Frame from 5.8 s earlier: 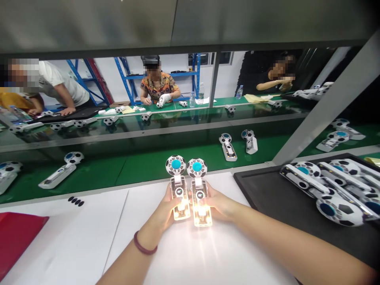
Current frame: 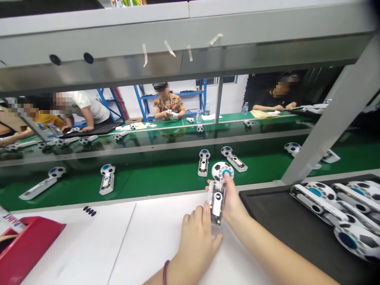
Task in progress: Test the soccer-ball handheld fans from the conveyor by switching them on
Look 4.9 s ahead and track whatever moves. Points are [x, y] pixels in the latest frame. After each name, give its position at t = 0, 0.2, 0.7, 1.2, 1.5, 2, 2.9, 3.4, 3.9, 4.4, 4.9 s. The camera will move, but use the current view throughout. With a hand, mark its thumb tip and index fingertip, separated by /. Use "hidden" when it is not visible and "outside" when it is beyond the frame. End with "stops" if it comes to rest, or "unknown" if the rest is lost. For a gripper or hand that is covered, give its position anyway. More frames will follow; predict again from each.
soccer-ball handheld fan: [218, 192] [219, 191] [218, 189] [216, 196] [217, 196] [205, 190] [197, 190] stops
soccer-ball handheld fan: [107, 179] [107, 179] [121, 175] [143, 177] [154, 198] [181, 195] [177, 195] [179, 194] [182, 193] stops
left hand: [215, 229]/[208, 203] [172, 191]/[167, 176] [124, 174]/[122, 176] [132, 166]/[149, 169] [141, 172]/[159, 181] [183, 200]/[181, 194] [183, 202]/[180, 194] [184, 202]/[181, 195] [185, 202]/[182, 194] [185, 203]/[183, 194] [187, 208]/[183, 192]
right hand: [226, 172]/[212, 179] [231, 170]/[216, 176] [225, 176]/[213, 183] [228, 173]/[215, 176] [230, 174]/[216, 179] [203, 191]/[203, 185] [200, 199]/[200, 187] [199, 198]/[200, 185] [198, 197]/[200, 186] [199, 199]/[200, 186] [198, 205]/[199, 184]

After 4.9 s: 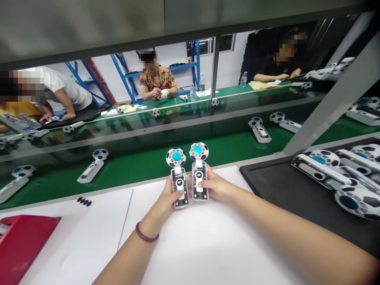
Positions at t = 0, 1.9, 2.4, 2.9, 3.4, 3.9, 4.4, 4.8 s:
soccer-ball handheld fan: [199, 172] hidden hidden [216, 137] [240, 130] stops
soccer-ball handheld fan: [178, 178] hidden hidden [183, 142] [228, 138] stops
soccer-ball handheld fan: [93, 166] [93, 166] [93, 166] [93, 166] [133, 158] [187, 184] [181, 187] [182, 188]

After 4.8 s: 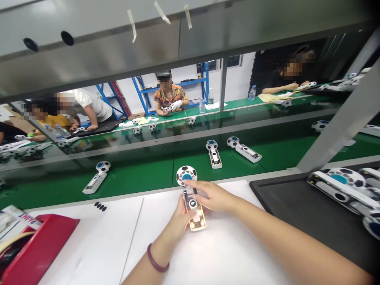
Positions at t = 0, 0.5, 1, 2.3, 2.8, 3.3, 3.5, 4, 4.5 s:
soccer-ball handheld fan: [192, 199] [191, 200] [191, 199] [198, 201] [230, 175] [264, 147] [226, 155] [215, 148] [215, 148]
soccer-ball handheld fan: [97, 177] [97, 177] [97, 177] [97, 177] [97, 177] [97, 177] [97, 177] [97, 177] [151, 168]
left hand: [198, 206]/[193, 191] [198, 208]/[193, 192] [198, 211]/[193, 195] [197, 215]/[202, 201] [199, 213]/[204, 208] [202, 212]/[205, 210] [201, 211]/[204, 208] [201, 210]/[204, 208] [148, 173]/[145, 175]
right hand: [194, 197]/[182, 182] [195, 198]/[183, 182] [195, 198]/[183, 182] [192, 194]/[190, 195] unknown

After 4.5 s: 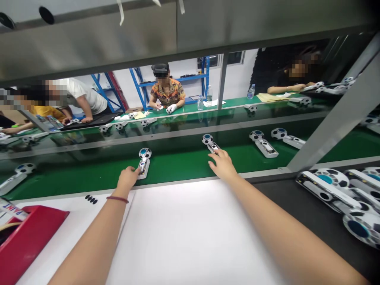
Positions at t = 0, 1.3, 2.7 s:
soccer-ball handheld fan: [143, 163] [181, 202] [188, 198]
left hand: [141, 168]/[138, 170] [200, 208]/[196, 193] [203, 213]/[199, 192]
right hand: [210, 162]/[208, 156] [201, 183]/[192, 177] [201, 187]/[191, 179]

